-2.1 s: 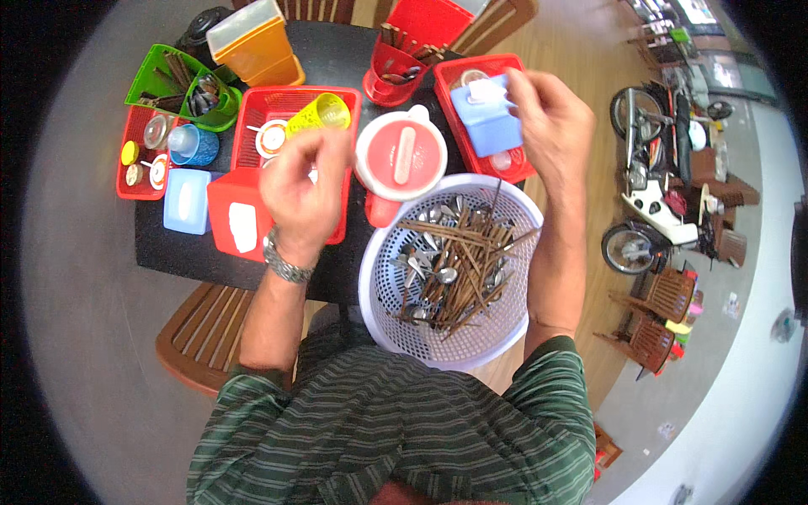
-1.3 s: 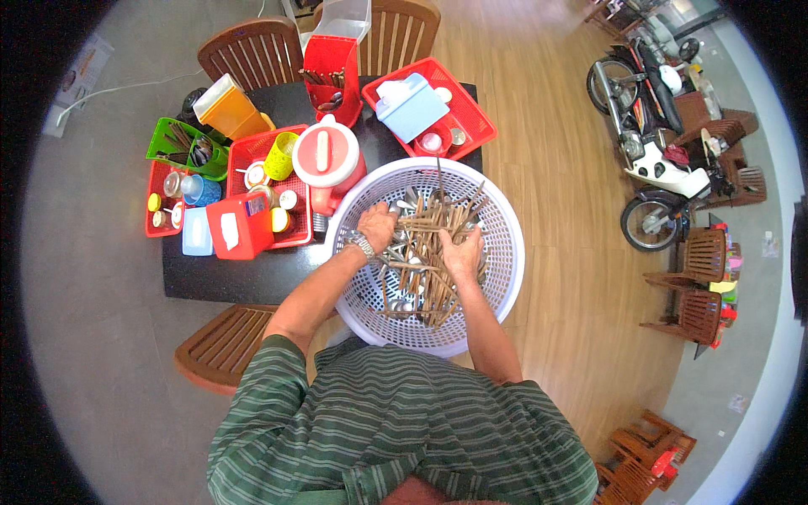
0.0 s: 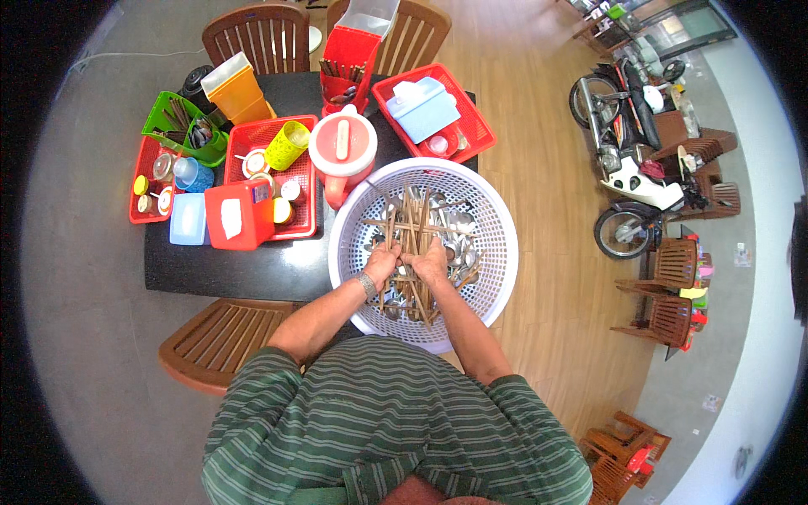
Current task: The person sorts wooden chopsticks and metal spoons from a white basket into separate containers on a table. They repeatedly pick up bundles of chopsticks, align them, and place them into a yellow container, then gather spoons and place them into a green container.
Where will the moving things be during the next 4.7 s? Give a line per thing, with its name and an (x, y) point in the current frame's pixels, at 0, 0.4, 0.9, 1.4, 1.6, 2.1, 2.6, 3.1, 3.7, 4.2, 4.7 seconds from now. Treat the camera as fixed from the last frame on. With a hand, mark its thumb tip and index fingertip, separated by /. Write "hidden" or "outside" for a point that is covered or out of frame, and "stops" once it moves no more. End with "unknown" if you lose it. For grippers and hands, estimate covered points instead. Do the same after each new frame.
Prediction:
large bundle of wooden chopsticks: (415, 240) (419, 242) (439, 226) (424, 236) (428, 239) (432, 234) (434, 243) (442, 263) (456, 294) (438, 279) (442, 287)
left hand: (400, 247)/(402, 244) (399, 246)/(398, 244) (385, 243)/(377, 235) (437, 253)/(425, 198) (442, 249)/(427, 200) (434, 237)/(434, 224) (442, 268)/(439, 256) (451, 279)/(455, 259) (463, 311)/(474, 276) (452, 304)/(457, 275) (454, 316)/(458, 296)
right hand: (406, 256)/(428, 242) (417, 248)/(422, 233) (428, 232)/(434, 213) (408, 233)/(412, 210) (409, 231)/(411, 211) (423, 207)/(421, 196) (434, 206)/(430, 190) (457, 158)/(452, 128) (451, 187)/(423, 162) (436, 250)/(427, 228) (463, 272)/(452, 239)

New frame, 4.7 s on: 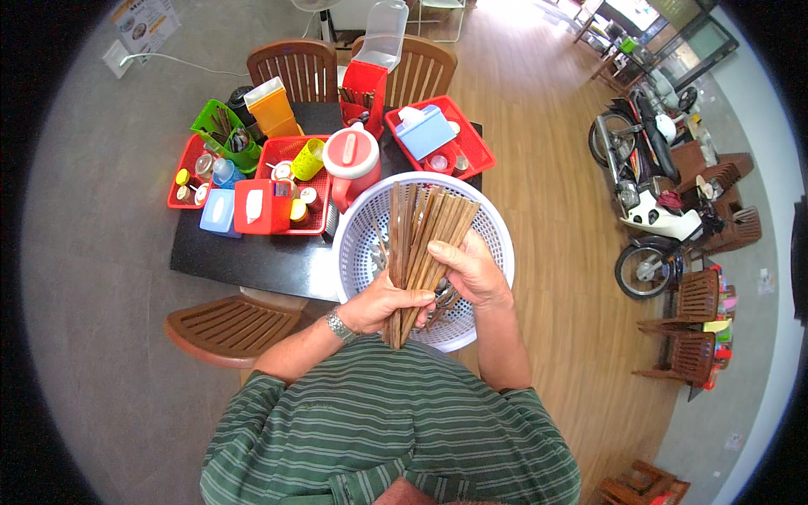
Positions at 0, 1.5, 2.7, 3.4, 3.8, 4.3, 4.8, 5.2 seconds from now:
large bundle of wooden chopsticks: (414, 263) (400, 260) stops
small bunch of wooden chopsticks: hidden hidden (445, 249) (458, 246) (545, 231) (455, 256) (458, 255) (532, 228)
left hand: (429, 298)/(437, 284) (414, 304)/(423, 283) (422, 306)/(420, 296) (425, 304)/(423, 291) (423, 309)/(421, 301) (419, 309)/(419, 283) (420, 313)/(424, 292) (420, 312)/(425, 290)
right hand: (432, 247)/(426, 220) (435, 244)/(431, 228) (415, 247)/(426, 250) (427, 215)/(425, 218) (601, 172)/(575, 174) (413, 227)/(420, 215) (415, 223)/(418, 226) (563, 173)/(545, 182)

